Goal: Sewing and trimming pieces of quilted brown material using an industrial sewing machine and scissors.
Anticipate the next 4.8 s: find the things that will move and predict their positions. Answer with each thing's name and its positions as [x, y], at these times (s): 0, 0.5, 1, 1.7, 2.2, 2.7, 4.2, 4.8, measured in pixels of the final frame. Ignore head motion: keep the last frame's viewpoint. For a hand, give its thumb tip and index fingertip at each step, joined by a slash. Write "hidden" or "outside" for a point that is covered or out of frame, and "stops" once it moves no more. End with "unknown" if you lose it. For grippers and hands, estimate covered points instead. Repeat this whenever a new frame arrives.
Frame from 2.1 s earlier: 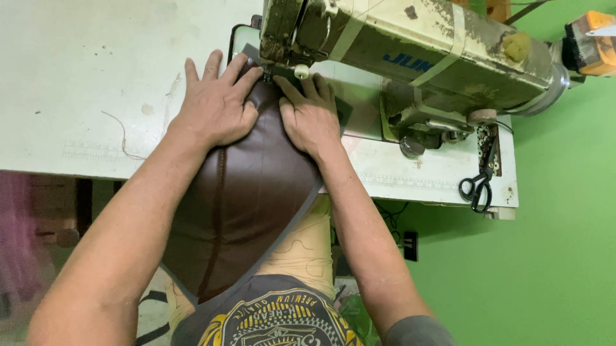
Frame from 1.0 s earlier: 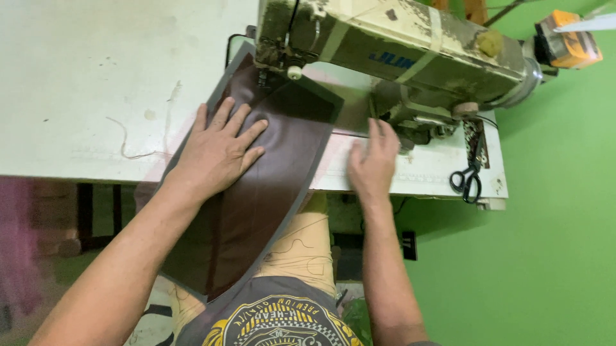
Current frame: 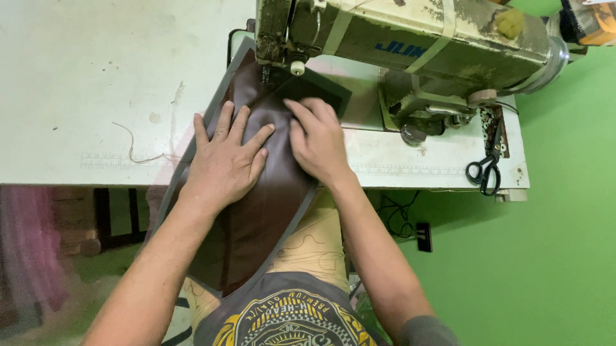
brown quilted panel with gray border: [246, 168] [245, 168] [246, 170] [245, 166] [240, 157] [231, 140] [218, 90] [219, 65]
left hand: [264, 151]/[270, 129] [256, 157]/[249, 132] [248, 160]/[250, 131] [249, 160]/[254, 121] [252, 152]/[253, 109] [248, 128]/[250, 84] [264, 120]/[238, 69] [260, 134]/[243, 91]
right hand: [298, 121]/[290, 101] [279, 115]/[264, 97] [280, 188]/[264, 171] [292, 159]/[293, 135] [289, 147]/[291, 124] [288, 136]/[291, 111] [292, 84]/[298, 73] [289, 66]/[300, 68]

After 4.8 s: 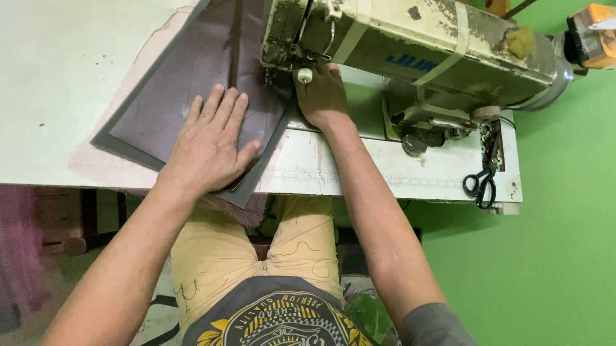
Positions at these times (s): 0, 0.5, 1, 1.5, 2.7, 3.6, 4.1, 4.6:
brown quilted panel with gray border: [219, 67] [216, 53] [218, 44] [216, 36] [218, 8] [177, 15] [152, 11] [140, 12]
left hand: [261, 141]/[244, 95] [264, 147]/[238, 84] [262, 131]/[238, 69] [263, 116]/[237, 54] [227, 84]/[240, 46] [270, 97]/[250, 47] [267, 98]/[239, 47] [257, 94]/[229, 43]
right hand: [292, 71]/[302, 72] [296, 77]/[311, 88] [312, 90]/[320, 92] [312, 89]/[317, 95] [333, 91]/[333, 98] [559, 60]/[554, 82] [557, 76]/[550, 94] [549, 101]/[532, 108]

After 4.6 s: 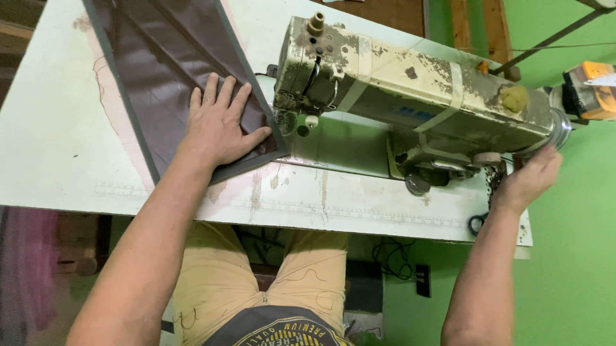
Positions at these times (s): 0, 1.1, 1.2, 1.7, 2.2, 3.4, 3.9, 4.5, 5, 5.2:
brown quilted panel with gray border: [173, 58] [106, 107] [108, 109] [103, 111] [102, 119] [141, 152] [165, 179] [193, 186] [190, 182] [189, 182]
black scissors: [484, 218] [484, 218] [484, 218] [502, 220] [294, 256] [488, 234] [487, 212] [486, 220] stops
left hand: [269, 128]/[247, 82] [199, 197]/[195, 168] [210, 215]/[203, 189] [204, 230]/[208, 206] [204, 225]/[212, 210] [194, 166]/[170, 123] [224, 196]/[209, 155] [263, 196]/[245, 157] stops
right hand: [552, 143]/[537, 149] [544, 169]/[535, 170] [507, 207]/[508, 211] [504, 228]/[503, 226] [316, 282]/[302, 256] [472, 246]/[483, 242] [471, 225]/[483, 232] [269, 131]/[288, 128] [279, 153]/[280, 151] [285, 136]/[295, 152]

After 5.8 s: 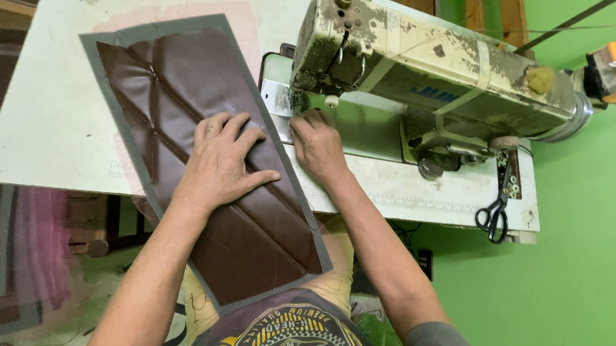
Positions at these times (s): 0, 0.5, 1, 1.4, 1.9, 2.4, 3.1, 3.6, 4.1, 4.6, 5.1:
brown quilted panel with gray border: [207, 161] [207, 163] [208, 161] [210, 163] [219, 138] [232, 126] [242, 114] [236, 121] [240, 111] stops
left hand: [280, 178]/[263, 139] [279, 177]/[263, 139] [280, 177]/[263, 140] [280, 178]/[263, 140] [272, 134]/[273, 114] [276, 130]/[283, 107] [291, 121]/[287, 85] [293, 128]/[290, 97] [295, 123]/[290, 86] [301, 141]/[285, 94] [296, 173]/[268, 116]
right hand: [293, 127]/[290, 125] [296, 109]/[296, 108] [297, 121]/[296, 124] [307, 106]/[317, 107] [326, 124]/[329, 120] [304, 175]/[299, 153] [308, 159]/[305, 135] [310, 171]/[305, 147] [309, 158]/[306, 135] stops

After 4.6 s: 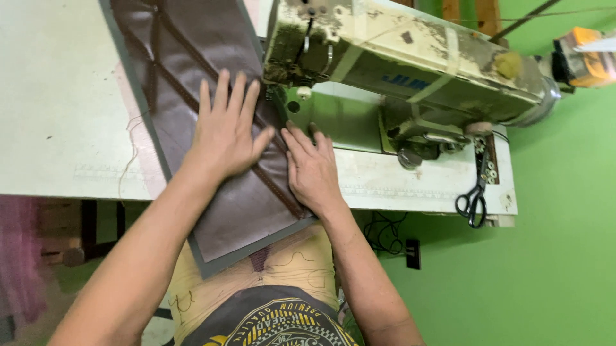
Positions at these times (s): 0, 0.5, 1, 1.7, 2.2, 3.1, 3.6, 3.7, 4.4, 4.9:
brown quilted panel with gray border: [214, 106] [213, 102] [213, 95] [217, 72] [221, 56] [227, 43] [227, 30] [226, 26] [225, 18] [215, 7]
left hand: [275, 134]/[257, 87] [272, 167]/[240, 110] [271, 161]/[240, 101] [267, 139]/[246, 98] [257, 128]/[245, 95] [264, 153]/[239, 91] [261, 133]/[239, 72] [261, 130]/[239, 69] [257, 107]/[237, 46] [258, 103]/[235, 43]
right hand: [289, 153]/[282, 130] [290, 153]/[282, 131] [292, 146]/[282, 125] [289, 122]/[285, 110] [294, 118]/[291, 98] [299, 97]/[306, 103] [293, 94]/[313, 108] [296, 99]/[315, 108] [310, 99]/[320, 103] [314, 80]/[323, 92]

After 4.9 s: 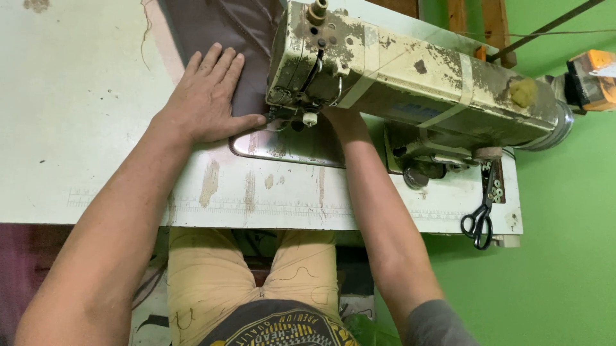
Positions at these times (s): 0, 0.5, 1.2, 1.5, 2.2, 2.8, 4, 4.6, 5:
brown quilted panel with gray border: [226, 19] [222, 29] [188, 32] [102, 188] [216, 227] [214, 220] [191, 187] [189, 183] [188, 174]
left hand: [267, 118]/[245, 56] [257, 110]/[245, 61] [257, 116]/[233, 73] [237, 150]/[225, 139] [274, 182]/[258, 126] [278, 181]/[254, 121] [278, 211]/[248, 137] [274, 195]/[248, 128] [272, 198]/[251, 138]
right hand: [324, 94]/[332, 105] [482, 155]/[465, 151] [528, 167]/[549, 158] [390, 166]/[392, 148] [282, 145]/[277, 129] [286, 141]/[289, 147] [301, 101]/[303, 104] [405, 174]/[418, 171] [356, 169]/[355, 153]

